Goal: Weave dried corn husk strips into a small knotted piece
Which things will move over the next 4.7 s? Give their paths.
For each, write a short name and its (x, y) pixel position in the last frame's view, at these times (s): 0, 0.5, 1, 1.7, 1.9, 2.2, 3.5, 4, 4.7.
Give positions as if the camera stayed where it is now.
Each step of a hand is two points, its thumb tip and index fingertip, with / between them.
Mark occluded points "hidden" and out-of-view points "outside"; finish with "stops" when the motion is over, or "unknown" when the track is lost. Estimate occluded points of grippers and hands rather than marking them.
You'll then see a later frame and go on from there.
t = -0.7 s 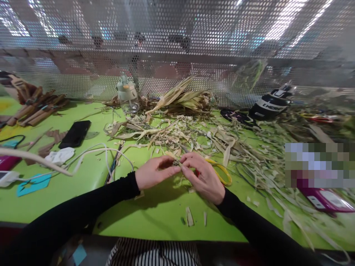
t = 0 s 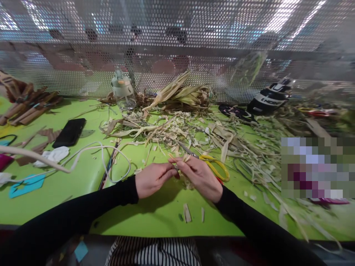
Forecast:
small knotted corn husk piece: (176, 166) (178, 169) (179, 169) (171, 159) (173, 162) (174, 160) (167, 163) (171, 165) (168, 161)
left hand: (177, 170)/(177, 178) (177, 171)/(176, 181) (174, 176)/(170, 184) (170, 162)/(172, 161) (172, 167)/(172, 171) (171, 159)/(173, 158) (173, 164)/(172, 160) (174, 165)/(168, 163) (169, 160)/(165, 158)
right hand: (177, 163)/(172, 168) (177, 164)/(176, 164) (178, 161)/(179, 166) (174, 168)/(179, 177) (178, 167)/(188, 180) (179, 164)/(183, 174) (171, 172)/(172, 172) (173, 167)/(174, 168) (177, 168)/(173, 163)

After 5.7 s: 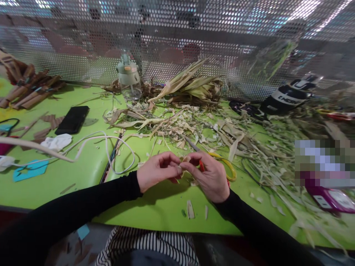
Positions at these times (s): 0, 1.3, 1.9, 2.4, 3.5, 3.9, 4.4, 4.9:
small knotted corn husk piece: (182, 162) (181, 163) (179, 162) (183, 161) (177, 167) (176, 165) (179, 168) (178, 170)
left hand: (187, 169)/(178, 166) (181, 161)/(172, 160) (182, 167)/(178, 166) (181, 162)/(176, 164) (181, 166)/(174, 163) (179, 163)/(174, 158) (179, 164)/(177, 162) (178, 172)/(177, 166)
right hand: (182, 162)/(185, 163) (184, 166)/(181, 164) (183, 165)/(180, 166) (188, 160)/(188, 161) (185, 171)/(176, 173) (184, 168)/(176, 167) (185, 170)/(178, 172) (185, 171)/(180, 172)

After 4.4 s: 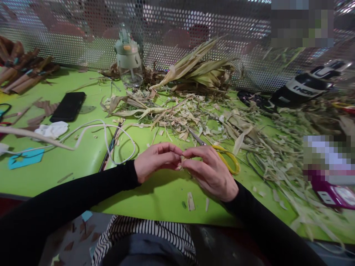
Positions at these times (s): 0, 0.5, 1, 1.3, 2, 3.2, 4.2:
left hand: (183, 157)/(181, 155) (181, 165)/(180, 158) (179, 159)/(175, 153) (179, 163)/(178, 156) (180, 165)/(178, 157) (182, 162)/(178, 158) (183, 158)/(179, 158)

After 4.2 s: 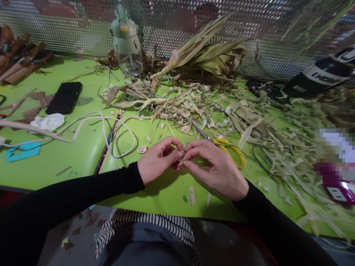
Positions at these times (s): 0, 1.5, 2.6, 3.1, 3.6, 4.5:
small knotted corn husk piece: (182, 159) (191, 160) (187, 159) (193, 162) (195, 167) (187, 160)
left hand: (186, 152)/(181, 152) (191, 161)/(185, 156) (190, 153)/(182, 150) (193, 162)/(180, 145) (196, 169)/(182, 152) (188, 159)/(180, 158)
right hand: (186, 159)/(185, 161) (192, 157)/(195, 154) (195, 157)/(190, 157) (185, 164)/(186, 156) (190, 170)/(192, 168) (191, 157)/(187, 153)

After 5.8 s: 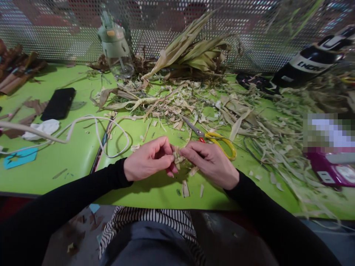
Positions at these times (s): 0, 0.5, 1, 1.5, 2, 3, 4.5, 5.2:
small knotted corn husk piece: (178, 157) (177, 151) (177, 152) (178, 150) (181, 163) (176, 153) (178, 155) (181, 164)
left hand: (176, 158)/(168, 155) (174, 152)/(166, 151) (172, 151)/(165, 151) (176, 151)/(172, 152) (179, 163)/(171, 166) (173, 157)/(164, 163) (178, 160)/(177, 155) (176, 170)/(182, 166)
right hand: (181, 149)/(194, 163) (175, 155)/(184, 166) (179, 166)/(191, 179) (182, 152)/(185, 133) (176, 157)/(185, 164) (176, 158)/(183, 170) (182, 154)/(190, 169) (180, 152)/(188, 162)

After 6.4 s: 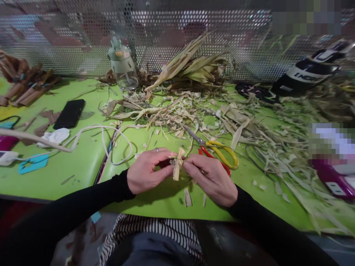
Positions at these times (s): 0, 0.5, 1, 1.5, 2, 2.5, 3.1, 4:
small knotted corn husk piece: (179, 161) (175, 169) (183, 176) (178, 169) (178, 172) (174, 160) (176, 157) (178, 165)
left hand: (178, 166)/(179, 163) (178, 171)/(172, 170) (179, 175)/(180, 179) (176, 172)/(177, 180) (185, 184)/(176, 175) (180, 167)/(177, 161) (180, 162)/(175, 157) (174, 168)/(175, 166)
right hand: (184, 162)/(192, 176) (175, 169)/(179, 161) (183, 168)/(196, 180) (184, 173)/(185, 180) (183, 178)/(190, 189) (185, 165)/(187, 175) (175, 167)/(178, 168) (177, 170)/(185, 188)

